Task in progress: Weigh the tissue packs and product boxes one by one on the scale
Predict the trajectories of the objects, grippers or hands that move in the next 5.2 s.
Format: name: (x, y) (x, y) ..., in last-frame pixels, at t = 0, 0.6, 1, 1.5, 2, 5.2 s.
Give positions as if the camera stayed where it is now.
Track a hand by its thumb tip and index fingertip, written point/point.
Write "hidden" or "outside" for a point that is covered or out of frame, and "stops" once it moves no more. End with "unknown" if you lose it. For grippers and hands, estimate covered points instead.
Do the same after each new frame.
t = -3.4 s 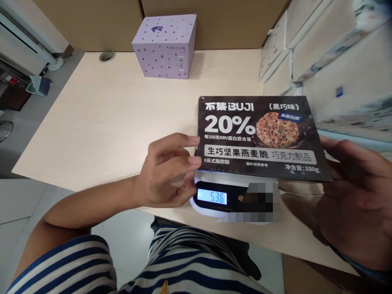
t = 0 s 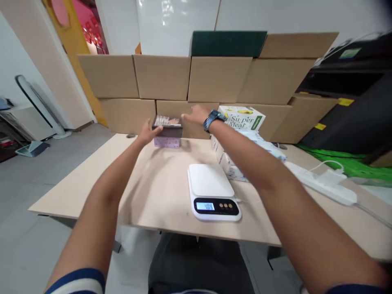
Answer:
blue floral Manhua tissue pack: (260, 149) (260, 149) (260, 149) (260, 149) (227, 160) (223, 164)
left hand: (165, 121)/(157, 114) (161, 134)/(158, 131) (162, 133)/(147, 128) (232, 156)/(217, 133) (210, 193)/(206, 159) (192, 169)/(193, 166)
right hand: (180, 120)/(188, 118) (171, 134)/(173, 127) (178, 134)/(169, 117) (300, 145)/(297, 137) (247, 188)/(251, 157) (252, 183)/(245, 175)

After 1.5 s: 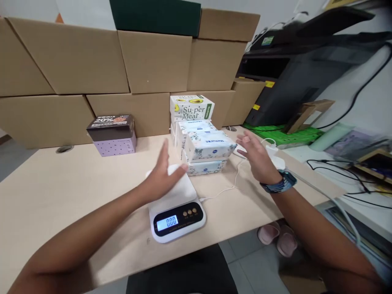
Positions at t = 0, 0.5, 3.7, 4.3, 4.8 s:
blue floral Manhua tissue pack: (209, 145) (181, 168) stops
left hand: (185, 163)/(167, 135) (165, 222)/(153, 178) (144, 189)/(150, 179) (137, 185)/(152, 179) (136, 186)/(151, 178)
right hand: (242, 137)/(239, 127) (206, 193)/(204, 159) (211, 183)/(204, 176) (212, 183)/(203, 178) (212, 183)/(205, 179)

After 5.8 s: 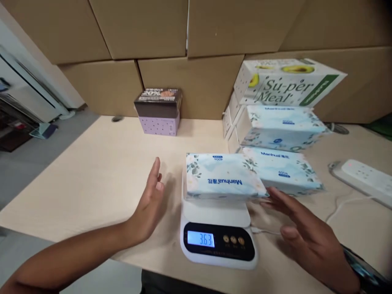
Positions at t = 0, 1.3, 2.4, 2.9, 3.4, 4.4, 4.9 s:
blue floral Manhua tissue pack: (223, 176) (154, 139) (158, 137) stops
blue floral Manhua tissue pack: (285, 171) (285, 171) (274, 168) (322, 175) (221, 179) (231, 183) (232, 185)
left hand: (158, 183)/(156, 161) (139, 150)/(134, 148) unknown
right hand: (277, 226)/(273, 186) (159, 151)/(159, 138) (313, 168)/(312, 151) outside/(380, 159) (287, 207)/(263, 156) (289, 226)/(271, 174) (288, 231)/(275, 175)

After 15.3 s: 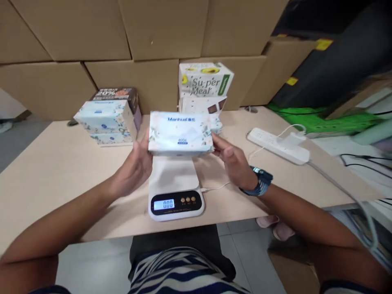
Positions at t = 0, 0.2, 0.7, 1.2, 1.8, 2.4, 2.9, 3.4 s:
blue floral Manhua tissue pack: (181, 133) (172, 157) (175, 158) (178, 157) (178, 157) (178, 157) (158, 151) (113, 154)
left hand: (141, 142)/(170, 125) (137, 180)/(153, 154) (137, 182)/(149, 155) (126, 183)/(140, 155) (135, 176)/(146, 153) (134, 177)/(145, 153) (143, 186)/(129, 143) (102, 158)/(92, 160)
right hand: (229, 144)/(205, 127) (206, 164)/(191, 156) (215, 164)/(196, 158) (229, 162)/(210, 148) (221, 165)/(209, 148) (222, 165)/(211, 146) (176, 196)/(180, 139) (121, 170)/(120, 147)

